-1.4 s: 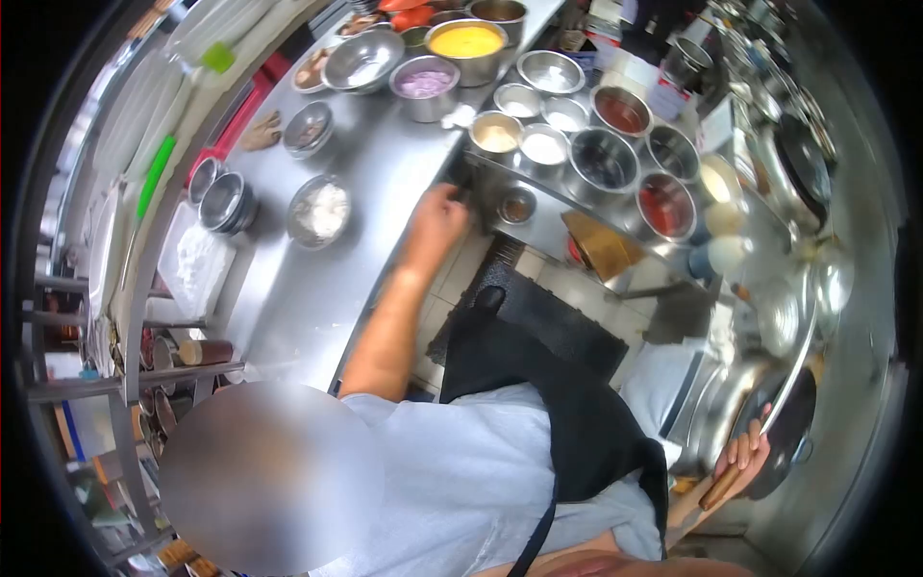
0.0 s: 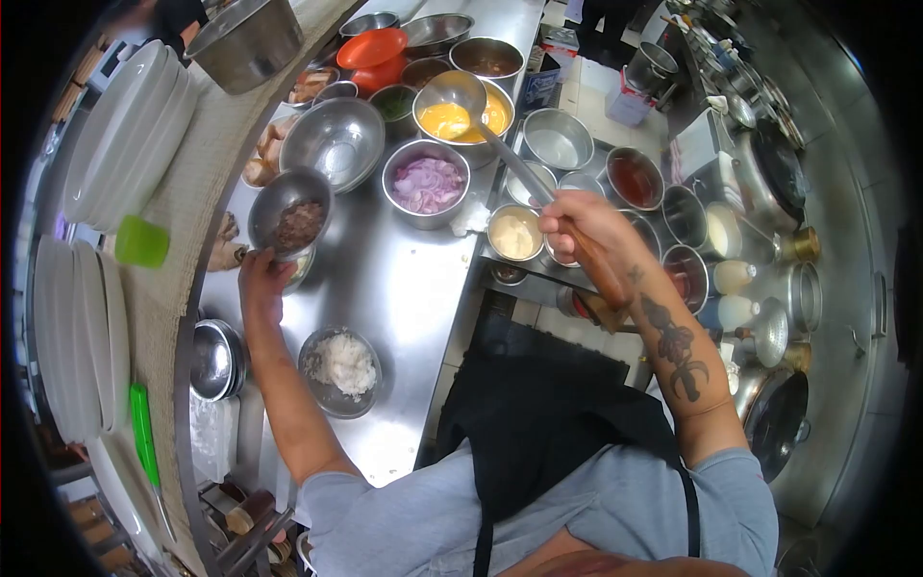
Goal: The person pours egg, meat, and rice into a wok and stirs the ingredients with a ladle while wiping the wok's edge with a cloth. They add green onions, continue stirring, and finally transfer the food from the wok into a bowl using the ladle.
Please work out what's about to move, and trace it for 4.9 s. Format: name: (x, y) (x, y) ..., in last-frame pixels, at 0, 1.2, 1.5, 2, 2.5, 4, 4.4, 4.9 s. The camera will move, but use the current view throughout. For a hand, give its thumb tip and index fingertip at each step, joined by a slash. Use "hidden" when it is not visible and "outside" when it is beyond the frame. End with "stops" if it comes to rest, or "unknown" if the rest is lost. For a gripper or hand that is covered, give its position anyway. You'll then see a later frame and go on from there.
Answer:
steel ladle with wooden handle: (516, 163) (630, 165) (746, 304) (787, 469) (758, 456) (737, 456) stops
small steel meat bowl: (290, 212) (487, 110) (642, 186) (795, 366) (800, 403) (788, 408) (774, 425) (784, 418)
left hand: (268, 250)/(269, 247) (457, 112)/(453, 115) (593, 162)/(585, 166) (768, 331)/(763, 326) (777, 376)/(774, 373) (760, 371)/(757, 369) (747, 386)/(744, 384) (758, 378)/(755, 377)
right hand: (551, 211)/(544, 211) (673, 198)/(646, 196) (756, 343)/(742, 336) (777, 487)/(775, 475) (748, 467)/(747, 466) (720, 468)/(716, 466) stops

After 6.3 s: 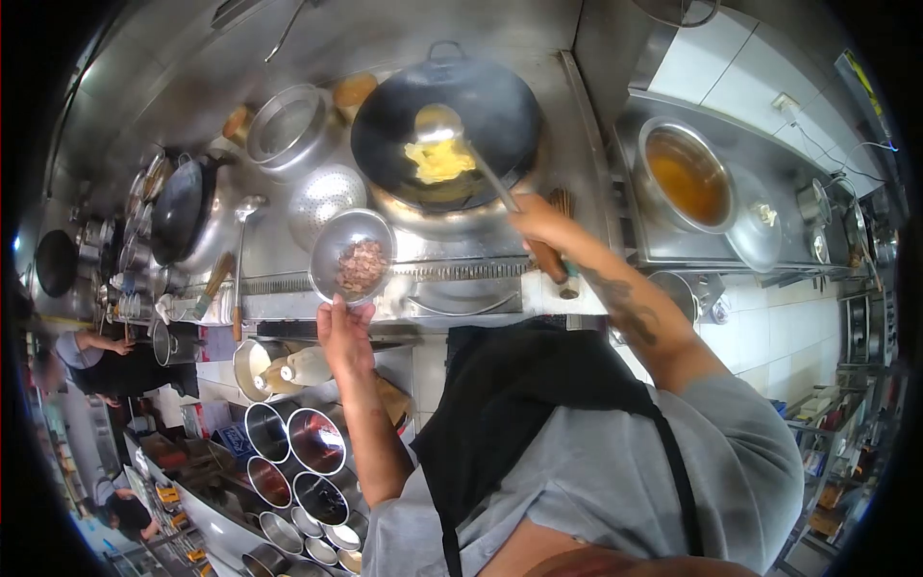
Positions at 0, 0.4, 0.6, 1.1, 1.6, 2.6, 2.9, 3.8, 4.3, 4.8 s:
steel ladle with wooden handle: (487, 173) (471, 175) (502, 167) (490, 169) (479, 160) (499, 147) (486, 157) (517, 170) (483, 187) (497, 180)
small steel meat bowl: (352, 255) (360, 247) (355, 250) (353, 242) (348, 221) (393, 110) (364, 119) (368, 553) outside outside
left hand: (335, 297)/(337, 303) (340, 288)/(342, 293) (338, 289)/(340, 294) (333, 280)/(334, 286) (327, 259)/(326, 265) (400, 135)/(396, 132) (374, 141)/(367, 143) (393, 555)/(397, 552) outside outside
right hand: (511, 213)/(512, 214) (493, 212)/(494, 213) (516, 206)/(517, 205) (513, 208)/(515, 201) (512, 205)/(511, 192) (517, 197)/(515, 195) (516, 201)/(516, 193) (553, 196)/(532, 173) (524, 218)/(511, 203) (522, 214)/(518, 208)

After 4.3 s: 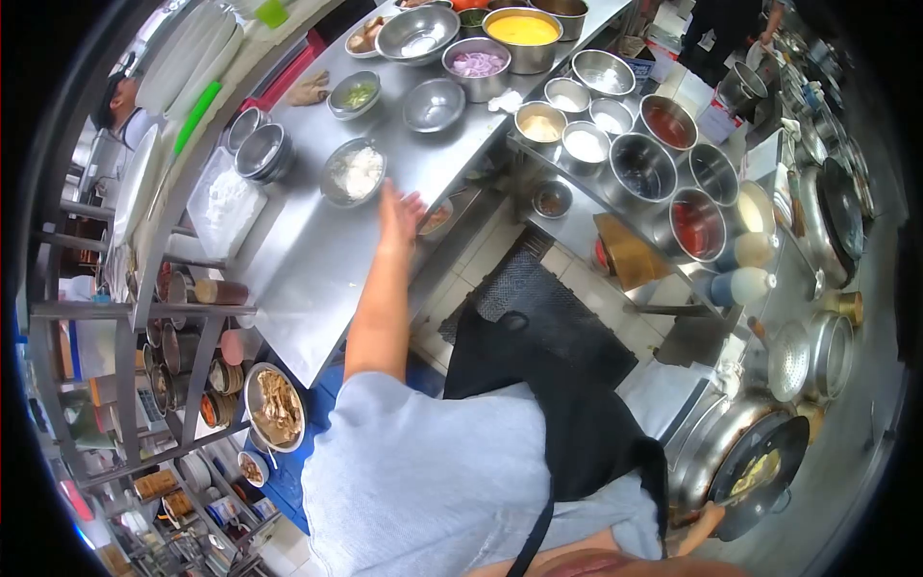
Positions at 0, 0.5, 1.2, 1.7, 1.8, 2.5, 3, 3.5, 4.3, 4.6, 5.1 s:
steel ladle with wooden handle: (738, 498) (735, 509) (730, 524) (731, 545) (731, 546) (743, 541) (739, 511) (737, 526) (740, 526) (745, 515) (750, 515)
steel rice bowl: (353, 172) (362, 172) (754, 291) (792, 469) (797, 482) (809, 473) (830, 418) (626, 129) (458, 119) hidden hidden
white cloth: (730, 361) (730, 361) (730, 361) (730, 361) (730, 361) (730, 361) (730, 361) (730, 361) (730, 361) (730, 361) (723, 379)
left hand: (390, 183)/(403, 189) (353, 206)/(352, 200) (719, 289)/(714, 287) (786, 445)/(784, 444) (791, 459)/(795, 456) (801, 457)/(812, 453) (813, 403)/(812, 403) (602, 144)/(600, 150) (479, 215)/(475, 218) (698, 349)/(713, 337) (723, 381)/(742, 375)
right hand: (705, 508)/(715, 504) (716, 515)/(717, 512) (700, 544)/(701, 540) (695, 550)/(696, 553) (698, 549)/(696, 553) (717, 538)/(716, 543) (702, 535)/(705, 538) (700, 543)/(707, 543) (707, 540)/(711, 539) (714, 530)/(720, 529) (715, 534)/(718, 536)

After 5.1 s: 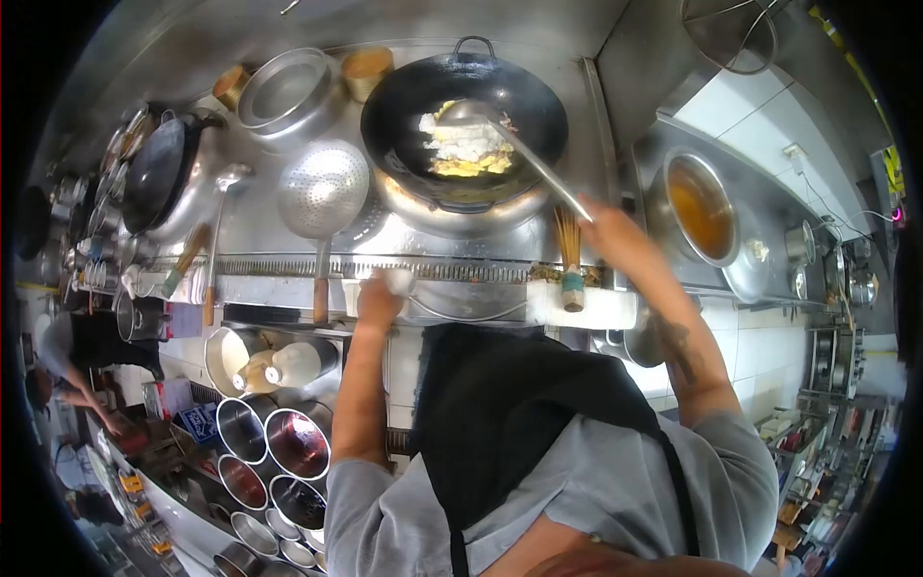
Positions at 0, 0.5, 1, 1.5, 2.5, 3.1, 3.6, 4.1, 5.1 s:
steel ladle with wooden handle: (534, 162) (514, 172) (518, 149) (542, 184) (527, 142) (518, 158) (547, 164) (538, 172) (521, 151)
black wok: (464, 130) (464, 130) (466, 124) (463, 151) (468, 121) (466, 132) (468, 167) (471, 146) (462, 150)
white cloth: (394, 283) (432, 229) (446, 205) (454, 235) (449, 203) (453, 208) (445, 290) (443, 249) (447, 241)
left hand: (398, 296)/(375, 267) (417, 202)/(444, 210) (459, 191)/(461, 193) (467, 210)/(474, 208) (464, 194)/(464, 194) (464, 196)/(468, 194) (459, 269)/(465, 265) (453, 240)/(458, 244) (463, 219)/(465, 219)
right hand: (586, 226)/(584, 200) (552, 226)/(556, 205) (555, 219)/(560, 195) (597, 239)/(589, 213) (560, 191)/(563, 187) (570, 221)/(569, 198) (600, 223)/(597, 206) (592, 230)/(590, 206) (556, 203)/(551, 192)

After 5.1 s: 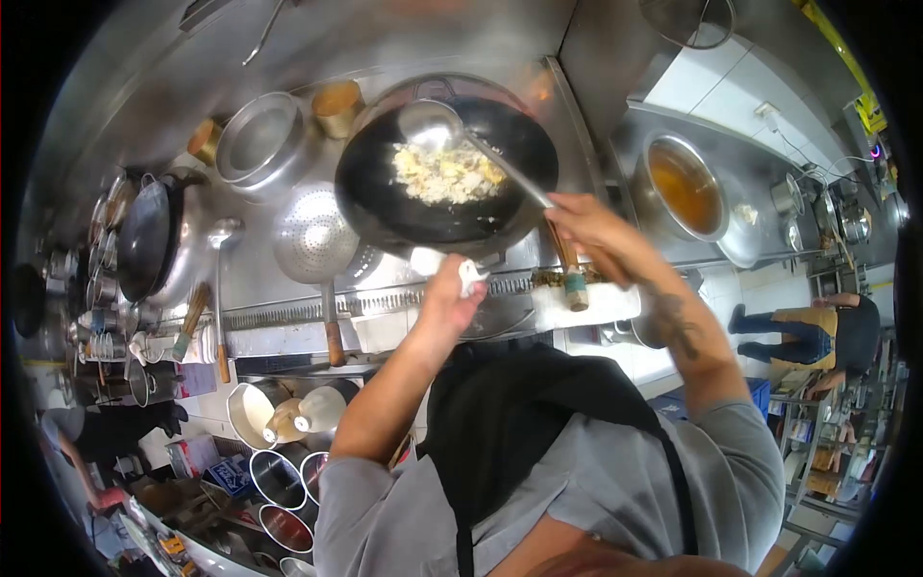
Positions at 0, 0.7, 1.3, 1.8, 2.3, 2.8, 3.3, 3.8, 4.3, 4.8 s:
steel ladle with wooden handle: (505, 169) (545, 189) (578, 179) (507, 178) (544, 226) (548, 206) (539, 182) (538, 125) (470, 61) (450, 67)
black wok: (446, 173) (468, 175) (456, 154) (447, 142) (464, 189) (474, 175) (462, 188) (445, 142) stops
white cloth: (448, 268) (461, 279) (445, 248) (442, 230) (465, 275) (452, 261) (459, 309) (443, 227) stops
left hand: (460, 245)/(463, 245) (475, 275)/(480, 274) (457, 239)/(461, 240) (454, 219)/(455, 218) (479, 257)/(487, 255) (475, 270)/(480, 264) (469, 287)/(472, 289) (455, 216)/(456, 218) stops
right hand: (547, 214)/(540, 203) (618, 239)/(608, 218) (639, 213)/(634, 202) (566, 206)/(561, 196) (627, 258)/(616, 241) (626, 253)/(616, 232) (598, 245)/(599, 216) (597, 107)/(592, 90) outside (432, 4)/(450, 15)

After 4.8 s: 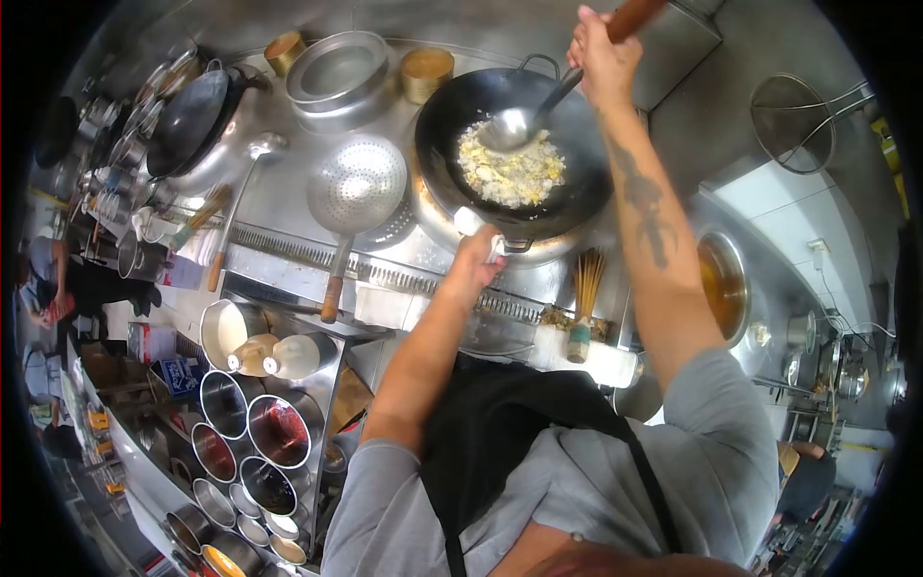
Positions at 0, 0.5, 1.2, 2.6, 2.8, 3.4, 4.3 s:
steel ladle with wooden handle: (565, 87) (579, 112) (585, 133) (542, 88) (557, 95) (567, 114) (604, 138)
black wok: (513, 154) (510, 187) (515, 201) (506, 151) (507, 149) (514, 151) (527, 207)
white cloth: (479, 231) (496, 276) (493, 273) (486, 233) (484, 233) (483, 233) (505, 289)
left hand: (496, 226)/(497, 226) (512, 268)/(516, 269) (509, 258)/(515, 255) (502, 230)/(503, 231) (502, 231)/(502, 231) (501, 229)/(502, 229) (519, 269)/(528, 268)
right hand: (575, 19)/(587, 36) (599, 25)/(614, 45) outside/(652, 18) (610, 12)/(609, 32) (608, 10)/(608, 32) (586, 48)/(592, 72) (652, 6)/(658, 32)

